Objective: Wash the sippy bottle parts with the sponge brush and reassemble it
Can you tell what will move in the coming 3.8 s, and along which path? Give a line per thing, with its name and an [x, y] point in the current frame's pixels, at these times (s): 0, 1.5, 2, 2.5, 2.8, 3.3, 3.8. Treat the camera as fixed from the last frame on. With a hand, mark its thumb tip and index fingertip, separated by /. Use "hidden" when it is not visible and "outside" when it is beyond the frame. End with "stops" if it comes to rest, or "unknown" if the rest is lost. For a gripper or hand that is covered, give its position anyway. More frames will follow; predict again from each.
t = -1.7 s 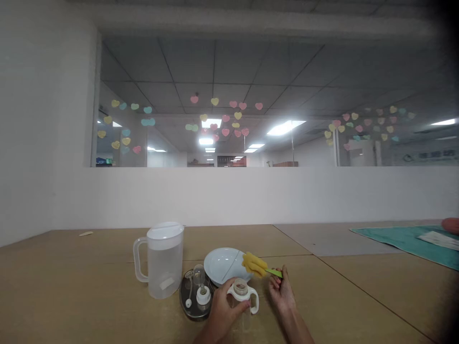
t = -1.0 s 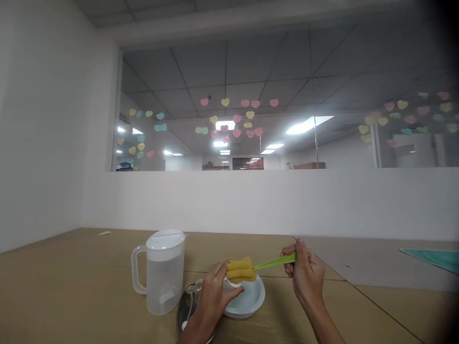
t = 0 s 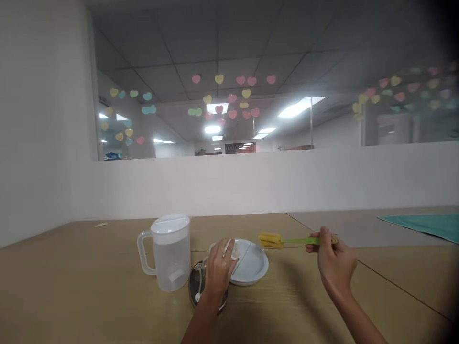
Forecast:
yellow sponge brush with green handle: [296, 242] [285, 288] stops
clear sippy bottle with white handles: [224, 256] [256, 305] stops
thin wire straw brush: [243, 256] [247, 232] [251, 221] [234, 226] [225, 237] stops
clear straw with white weighted end: [199, 284] hidden [209, 245] [229, 269] [227, 272] [224, 268] [222, 269]
left hand: [233, 256]/[234, 240] [204, 276]/[205, 277] [211, 253]/[212, 247] [234, 266]/[239, 265] [232, 266]/[236, 265] [227, 262]/[231, 263] [225, 261]/[230, 262]
right hand: [323, 229]/[312, 237] [247, 229]/[240, 230] [252, 222]/[244, 222] [236, 228]/[231, 203] [227, 243]/[219, 217] [226, 239]/[216, 224] [226, 237]/[216, 231]

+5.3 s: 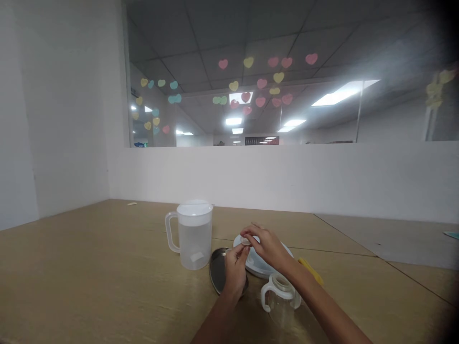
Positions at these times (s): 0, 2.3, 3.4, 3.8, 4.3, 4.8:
thin wire straw brush: hidden hidden [263, 249] [267, 239] [268, 245] [266, 242]
clear straw with white weighted end: [243, 247] hidden [254, 263] [252, 260] [254, 261] [253, 255]

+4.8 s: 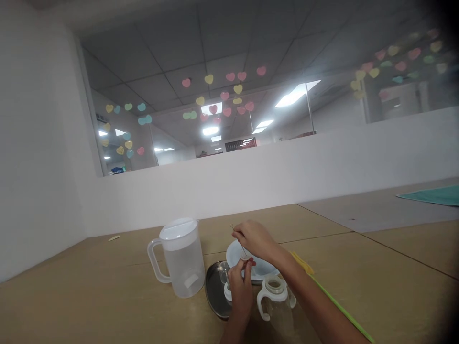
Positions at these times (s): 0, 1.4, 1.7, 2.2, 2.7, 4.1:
thin wire straw brush: [244, 250] hidden [243, 269] [258, 259] stops
clear straw with white weighted end: [245, 263] [240, 262] [258, 259] [255, 257] [261, 250] [240, 263]
white screw collar with spout: [228, 291] hidden hidden hidden hidden [242, 255]
left hand: [248, 260]/[255, 265] [243, 264]/[245, 264] [229, 274]/[236, 271] [228, 278]/[235, 278] [228, 281]/[234, 278] [240, 269]/[245, 274]
right hand: [236, 230]/[242, 243] [244, 267]/[239, 265] [262, 265]/[259, 264] [257, 259]/[255, 261] [252, 247]/[253, 251] [241, 260]/[231, 256]

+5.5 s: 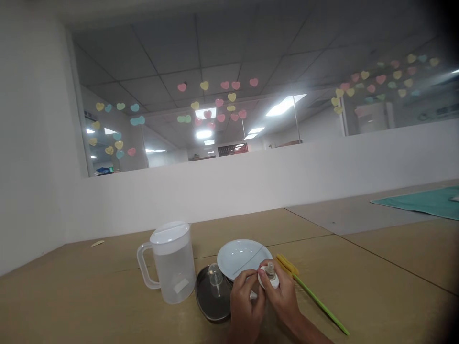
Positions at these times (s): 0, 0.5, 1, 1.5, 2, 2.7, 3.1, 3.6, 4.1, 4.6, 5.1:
white screw collar with spout: [269, 276] [262, 279] [260, 278] [261, 277] [261, 276] [263, 277] [263, 278] [262, 279] [262, 279] [260, 278] [257, 277]
left hand: [261, 284]/[267, 277] [259, 288]/[257, 267] [261, 295]/[250, 263] [267, 298]/[245, 257] [267, 296]/[247, 261] [269, 299]/[251, 262] [270, 299]/[254, 269] [269, 295]/[254, 274] [271, 298]/[255, 274] [267, 295]/[254, 274] [262, 295]/[252, 266]
right hand: [261, 271]/[261, 273] [256, 271]/[254, 272] [254, 273]/[253, 270] [265, 270]/[259, 247] [265, 266]/[260, 245] [260, 258]/[251, 251] [266, 255]/[260, 250] [265, 277]/[257, 258] [267, 269]/[261, 263] [273, 276]/[272, 270] [259, 281]/[256, 265]

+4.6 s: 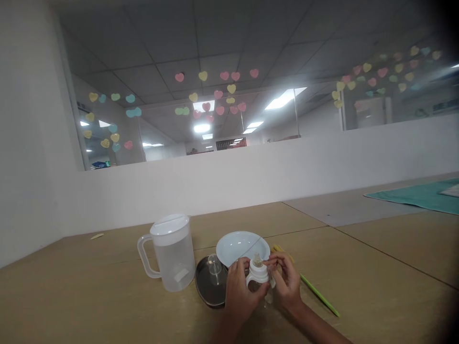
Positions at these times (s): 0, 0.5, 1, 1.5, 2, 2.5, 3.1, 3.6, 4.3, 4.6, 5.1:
clear dome bottle cap: [214, 265] [214, 265] [214, 265] [212, 264] [216, 266] [257, 259] [255, 261] [256, 258] stops
left hand: [265, 282]/[253, 263] [260, 282]/[251, 255] [261, 285]/[250, 255] [217, 258]/[212, 247] [215, 269]/[210, 263] [256, 268]/[248, 247] [254, 267]/[242, 248] [256, 268]/[248, 252] stops
right hand: [271, 264]/[270, 259] [258, 269]/[254, 254] [250, 266]/[256, 263] [249, 269]/[255, 259] [249, 270]/[255, 259] [252, 270]/[258, 252] [252, 269]/[255, 245] stops

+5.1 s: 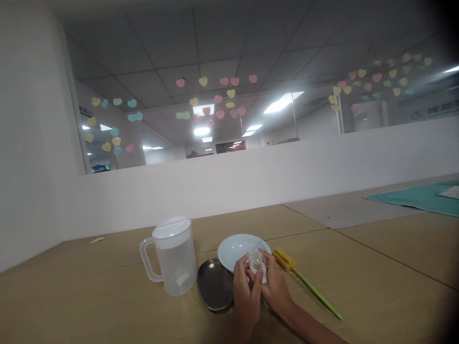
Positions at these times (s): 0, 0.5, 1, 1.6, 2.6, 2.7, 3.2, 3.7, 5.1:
white screw collar with spout: [257, 269] [258, 269] [261, 272] [262, 274] [259, 271] [259, 272] [259, 270] [257, 270] [278, 243]
clear dome bottle cap: [257, 260] [259, 262] [261, 265] [277, 264] hidden hidden hidden [244, 253] [244, 253]
left hand: [258, 268]/[251, 256] [259, 275]/[252, 255] [272, 290]/[256, 256] [274, 290]/[263, 261] [273, 287]/[254, 277] [272, 287]/[252, 282] [272, 287]/[254, 270] [267, 287]/[251, 258] [238, 249]/[238, 248]
right hand: [253, 270]/[258, 250] [261, 268]/[260, 250] [263, 268]/[257, 254] [270, 267]/[276, 248] [260, 252]/[249, 257] [260, 253]/[249, 258] [263, 257]/[253, 256] [259, 267]/[255, 260] [283, 244]/[275, 234]

